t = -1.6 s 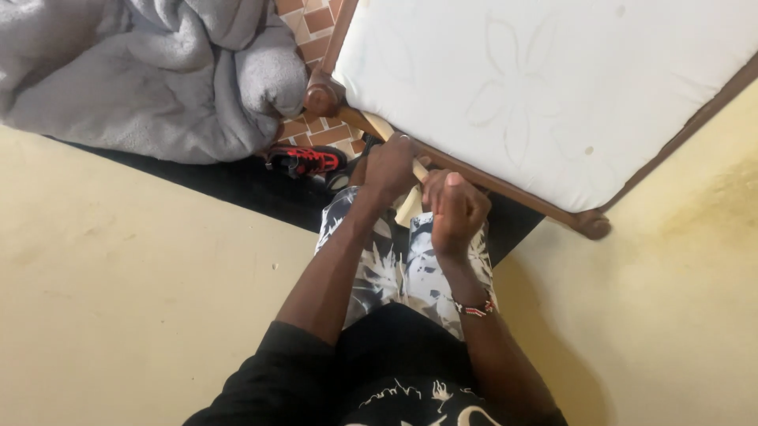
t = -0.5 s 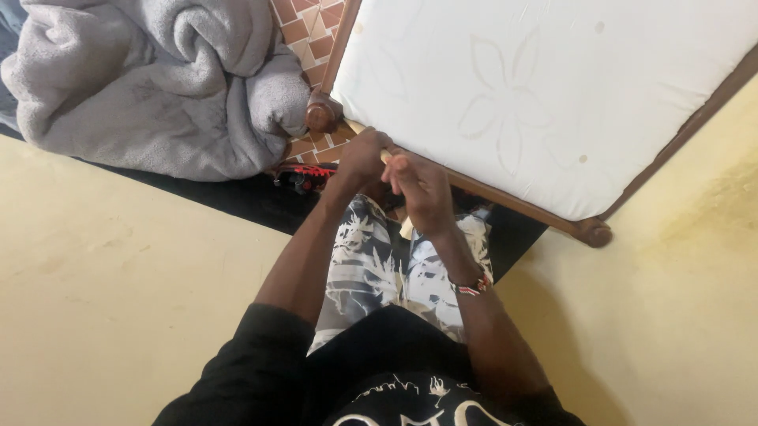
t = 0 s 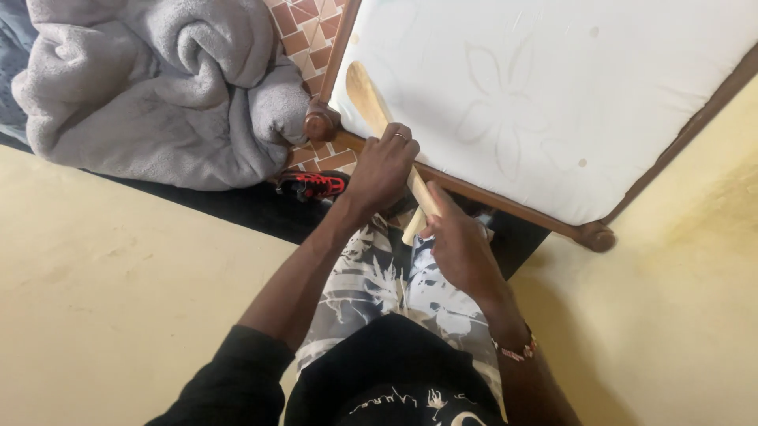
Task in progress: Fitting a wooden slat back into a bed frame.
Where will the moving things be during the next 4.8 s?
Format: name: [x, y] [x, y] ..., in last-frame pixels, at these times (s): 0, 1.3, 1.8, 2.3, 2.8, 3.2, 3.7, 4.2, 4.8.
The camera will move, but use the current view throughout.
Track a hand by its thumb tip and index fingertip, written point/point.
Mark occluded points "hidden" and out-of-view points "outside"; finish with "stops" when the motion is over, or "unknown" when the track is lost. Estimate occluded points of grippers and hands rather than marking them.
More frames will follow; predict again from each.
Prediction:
long wooden spoon: [397, 148] [349, 131] [326, 117] [334, 74] [347, 78] [360, 86] [351, 76] [363, 92] [402, 132]
left hand: [409, 165]/[409, 155] [386, 113]/[378, 102] [349, 87]/[350, 91] [361, 75]/[362, 67] [369, 76]/[366, 56] [374, 61]/[376, 38] [376, 60]/[366, 65] [382, 86]/[370, 85] [385, 141]/[379, 128]
right hand: [429, 218]/[433, 180] [313, 163]/[325, 145] [254, 168]/[289, 179] [268, 111]/[297, 140] [297, 103]/[319, 131] [313, 101]/[328, 130] [298, 108]/[315, 134] [319, 124]/[328, 146] [435, 212]/[429, 172]

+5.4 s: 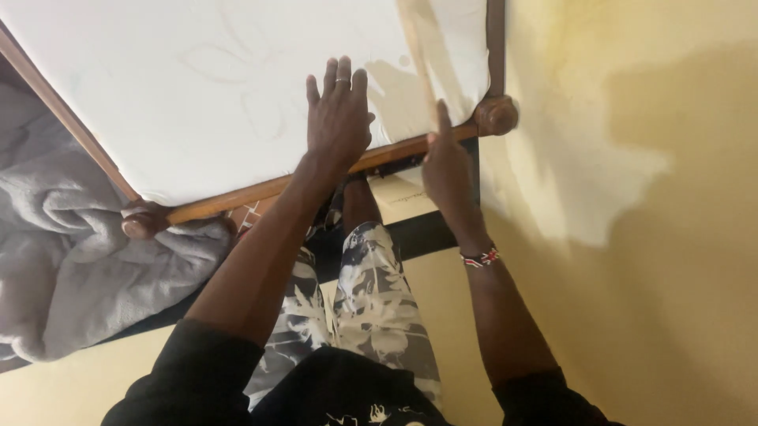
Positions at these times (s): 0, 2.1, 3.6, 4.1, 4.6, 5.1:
long wooden spoon: [426, 85] outside hidden outside outside outside
right hand: [430, 141]/[442, 104] outside outside outside outside outside

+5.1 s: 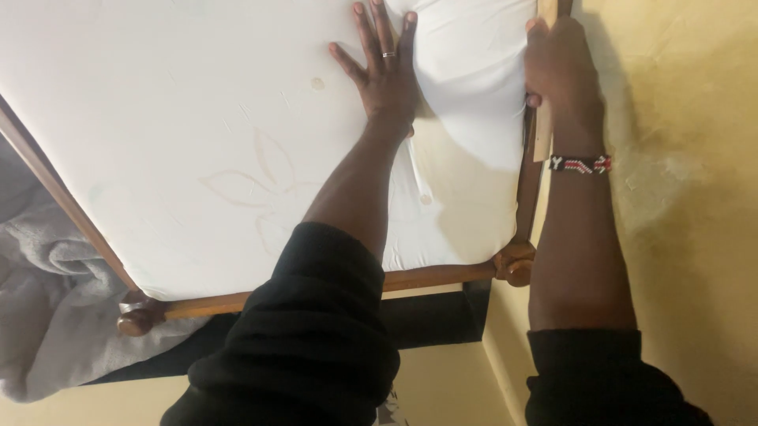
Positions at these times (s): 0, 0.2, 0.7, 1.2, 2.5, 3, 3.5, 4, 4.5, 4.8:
long wooden spoon: [546, 41] [548, 69] [533, 89] [540, 129] [543, 229] [532, 275] [484, 300] [335, 352] [287, 339] [255, 329]
left hand: [396, 114]/[410, 14] [407, 131]/[409, 18] [451, 207]/[451, 141] [465, 239]/[455, 145] [400, 265]/[407, 228] [401, 262]/[394, 231] [423, 315]/[425, 266] [341, 318]/[339, 297] [306, 306]/[306, 300] [290, 304]/[284, 293]
right hand: [533, 21]/[539, 45] [530, 44]/[536, 66] [520, 88]/[529, 102] [524, 118]/[532, 131] [528, 244]/[536, 253] [519, 282]/[529, 291] [476, 325]/[498, 325] outside/[332, 401] [260, 400]/[273, 375] [225, 396]/[236, 369]

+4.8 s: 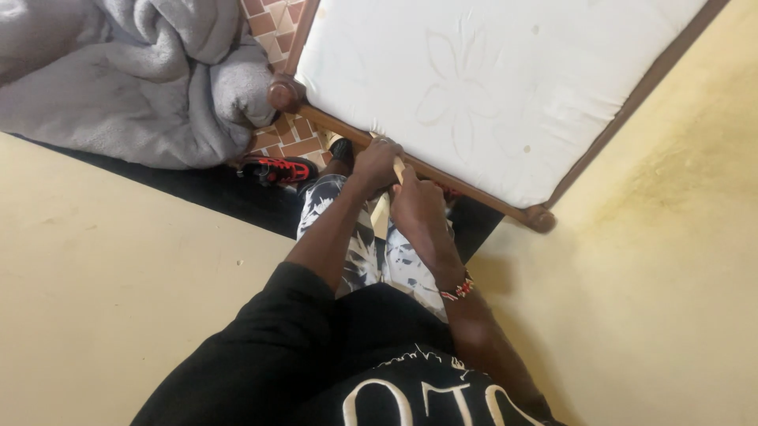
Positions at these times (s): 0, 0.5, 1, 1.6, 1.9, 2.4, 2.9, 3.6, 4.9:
long wooden spoon: [399, 167] [391, 161] [388, 150] [382, 157] [382, 144] [378, 149] [386, 91] [360, 68] [390, 64]
left hand: [405, 173]/[401, 164] [396, 165]/[395, 155] [390, 155]/[388, 148] [379, 159]/[380, 147] [382, 154]/[378, 142] [386, 158]/[372, 149] [378, 111]/[391, 89] [352, 89]/[364, 79] [387, 71]/[401, 60]
right hand: [398, 188]/[407, 177] [388, 179]/[396, 167] [386, 168]/[394, 157] [397, 181]/[402, 168] [401, 183]/[400, 160] [404, 196]/[402, 165] [388, 151]/[391, 138] [330, 127]/[351, 114] [392, 80]/[386, 82]

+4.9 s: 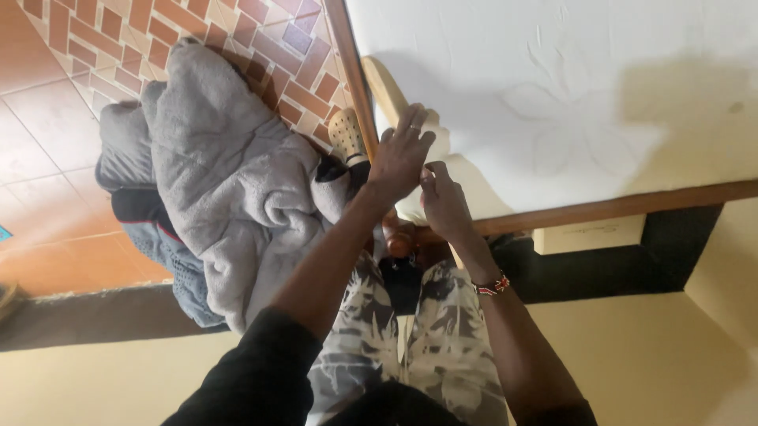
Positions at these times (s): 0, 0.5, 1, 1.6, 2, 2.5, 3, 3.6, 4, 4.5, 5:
long wooden spoon: [417, 154] [367, 91] [359, 68] outside outside outside outside outside outside outside outside
right hand: [426, 172]/[426, 172] [358, 107]/[365, 60] [361, 91]/[359, 46] [325, 32]/outside outside outside outside outside outside outside outside

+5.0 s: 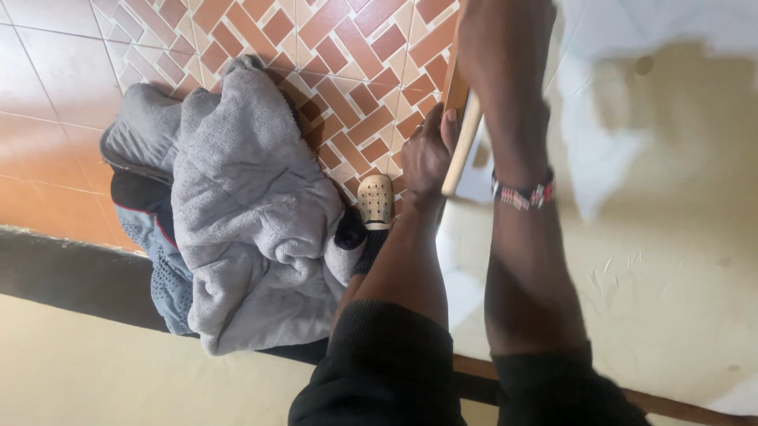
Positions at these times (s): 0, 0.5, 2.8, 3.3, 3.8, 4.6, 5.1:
long wooden spoon: [488, 47] [496, 61] [455, 224] [450, 239] [454, 258] [439, 286] [439, 319]
left hand: [449, 108]/[444, 103] [448, 106]/[445, 97] [448, 132]/[445, 124] [445, 157]/[434, 148] [449, 160]/[432, 145] [440, 165]/[428, 147] [433, 244]/[418, 245]
right hand: [486, 31]/[503, 13] [483, 34]/[506, 27] [442, 201]/[468, 192] [438, 232]/[465, 217] [442, 265]/[470, 245] [429, 292]/[447, 278] [427, 319]/[448, 301]

